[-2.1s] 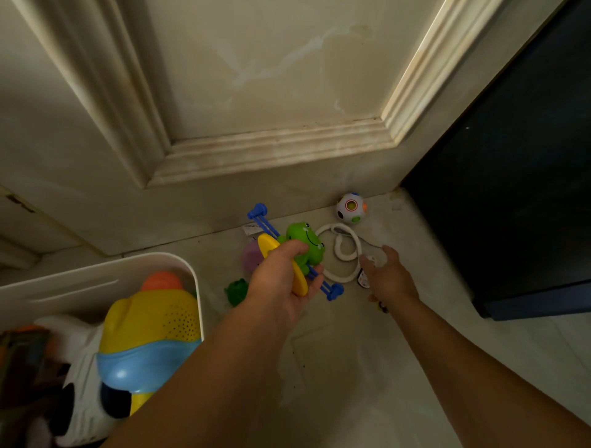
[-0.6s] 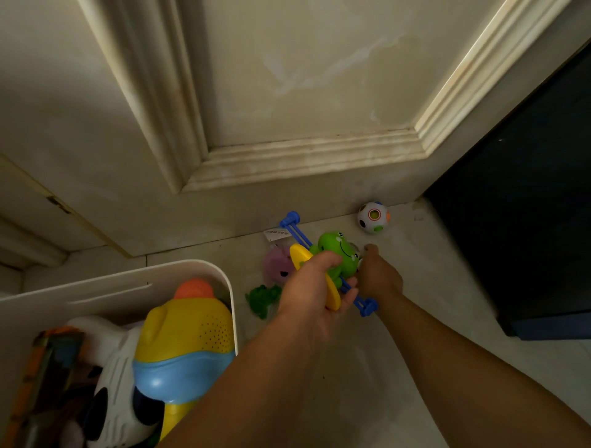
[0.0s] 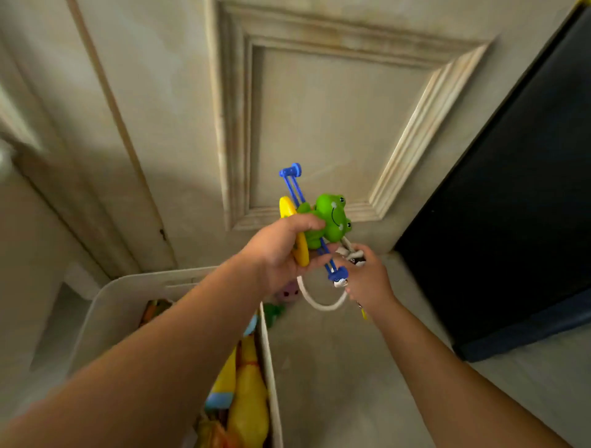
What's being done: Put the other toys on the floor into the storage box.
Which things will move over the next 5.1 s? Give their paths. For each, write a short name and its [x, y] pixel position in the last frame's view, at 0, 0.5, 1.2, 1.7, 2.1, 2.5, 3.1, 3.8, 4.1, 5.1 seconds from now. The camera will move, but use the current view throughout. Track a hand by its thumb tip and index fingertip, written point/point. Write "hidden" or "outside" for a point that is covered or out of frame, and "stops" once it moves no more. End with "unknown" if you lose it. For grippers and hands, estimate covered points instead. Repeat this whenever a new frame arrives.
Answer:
green frog balance toy: [316, 224] [224, 231] [123, 424] [93, 399] [149, 409] [231, 384] [224, 411] [220, 432] [221, 431] hidden
white coiled tube toy: [331, 282] [247, 436] outside outside outside stops
left hand: [322, 226]/[327, 220] [201, 280]/[201, 272] outside outside outside outside outside/[128, 432] outside/[146, 443] outside/[131, 443] [244, 267]/[266, 254]
right hand: [334, 258]/[344, 256] [275, 330]/[279, 317] outside/[203, 424] outside outside outside/[213, 444] outside/[188, 414] outside/[192, 428] outside/[220, 427] [301, 295]/[289, 274]

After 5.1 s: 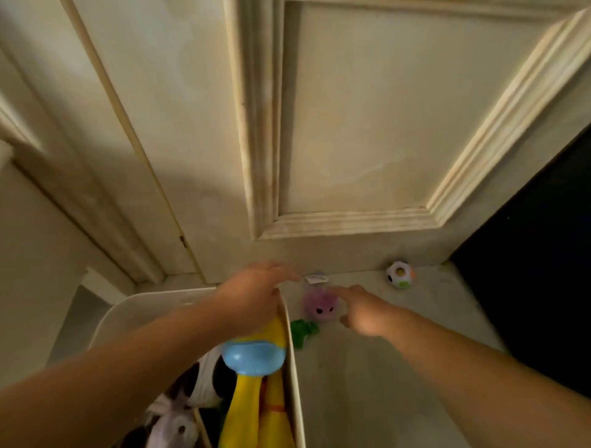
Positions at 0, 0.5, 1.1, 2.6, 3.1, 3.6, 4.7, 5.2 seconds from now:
pink round plush toy: [320, 304] [316, 300] hidden [349, 290] [291, 322] outside outside outside
small green and white figure: [303, 332] [302, 327] [341, 282] [340, 259] [300, 244] hidden outside outside
white puzzle ball with colored dots: [400, 274] [400, 274] [400, 274] [385, 326] [367, 299] outside outside outside
left hand: [274, 287]/[302, 269] [274, 272]/[294, 262] [367, 301]/[357, 225] [351, 281]/[348, 241] [329, 276]/[311, 192] outside outside outside
right hand: [345, 316]/[329, 286] [301, 347]/[303, 313] [341, 274]/[318, 267] [380, 338]/[376, 313] [342, 276]/[347, 286] outside outside outside

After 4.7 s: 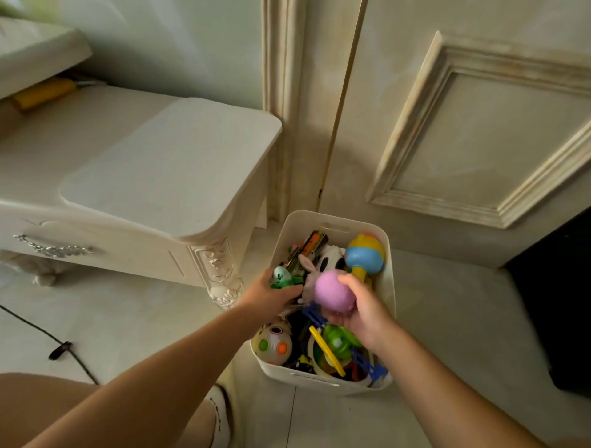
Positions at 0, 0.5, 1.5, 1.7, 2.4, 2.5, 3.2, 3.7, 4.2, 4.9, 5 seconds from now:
pink round plush toy: [334, 290] [348, 280] [363, 317] [361, 315] [376, 329] stops
small green and white figure: [284, 278] [316, 269] [373, 253] stops
white storage box: [325, 301] [325, 301] [325, 301] [325, 301] [320, 298] [319, 299] [399, 302] [394, 312] stops
yellow and blue maraca toy: [364, 258] [364, 258] [364, 258] [364, 258] [364, 258] [364, 258] [364, 258] [456, 352] [448, 335] [450, 347] [450, 347]
left hand: [302, 286]/[285, 270] [306, 329]/[298, 292] [322, 310]/[317, 287] [353, 337]/[351, 300] [374, 384]/[369, 318] [364, 408]/[363, 336] [331, 280]/[331, 258] [352, 316]/[362, 272] [392, 348]/[387, 310] [389, 344]/[384, 298] [386, 343]/[384, 300]
right hand: [336, 279]/[332, 278] [350, 270]/[355, 264] [367, 317]/[374, 305] [358, 308]/[364, 291] [383, 284]/[396, 287] [384, 295]/[392, 300] [396, 350]/[388, 342] [403, 316]/[391, 327] [408, 311]/[421, 290] [364, 320]/[384, 284] [364, 320]/[382, 288]

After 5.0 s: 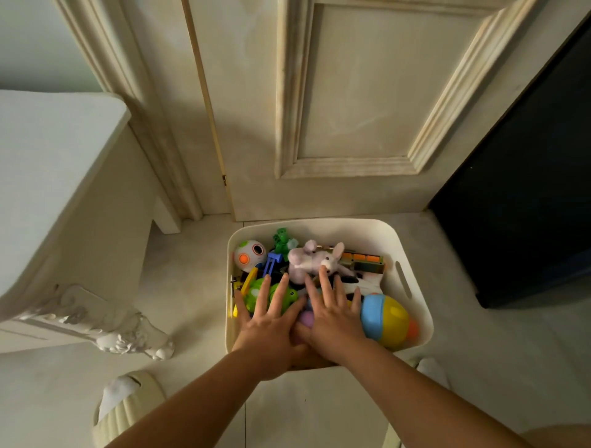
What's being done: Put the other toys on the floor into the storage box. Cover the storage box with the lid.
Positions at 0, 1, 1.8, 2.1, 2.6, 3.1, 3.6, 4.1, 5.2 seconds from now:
white box lid: [44, 177] [44, 177] [56, 184] [180, 175] [309, 228] [324, 270] [319, 275] [320, 275] [310, 254]
pale pink plush rabbit: [314, 261] [293, 284] [333, 279] [299, 280] hidden hidden hidden hidden hidden
left hand: [316, 338]/[308, 288] [78, 244]/[106, 247] [86, 263]/[99, 261] [187, 298]/[200, 289] [236, 347]/[247, 338] [261, 344]/[240, 365] [255, 350]/[245, 366] [255, 349]/[244, 350] [245, 288]/[219, 277]
right hand: [292, 316]/[307, 273] [286, 257]/[264, 250] [288, 271]/[273, 263] [312, 252]/[301, 255] [402, 254]/[421, 273] [412, 298]/[431, 312] [414, 309]/[438, 318] [411, 310]/[427, 306] [401, 274]/[407, 256]

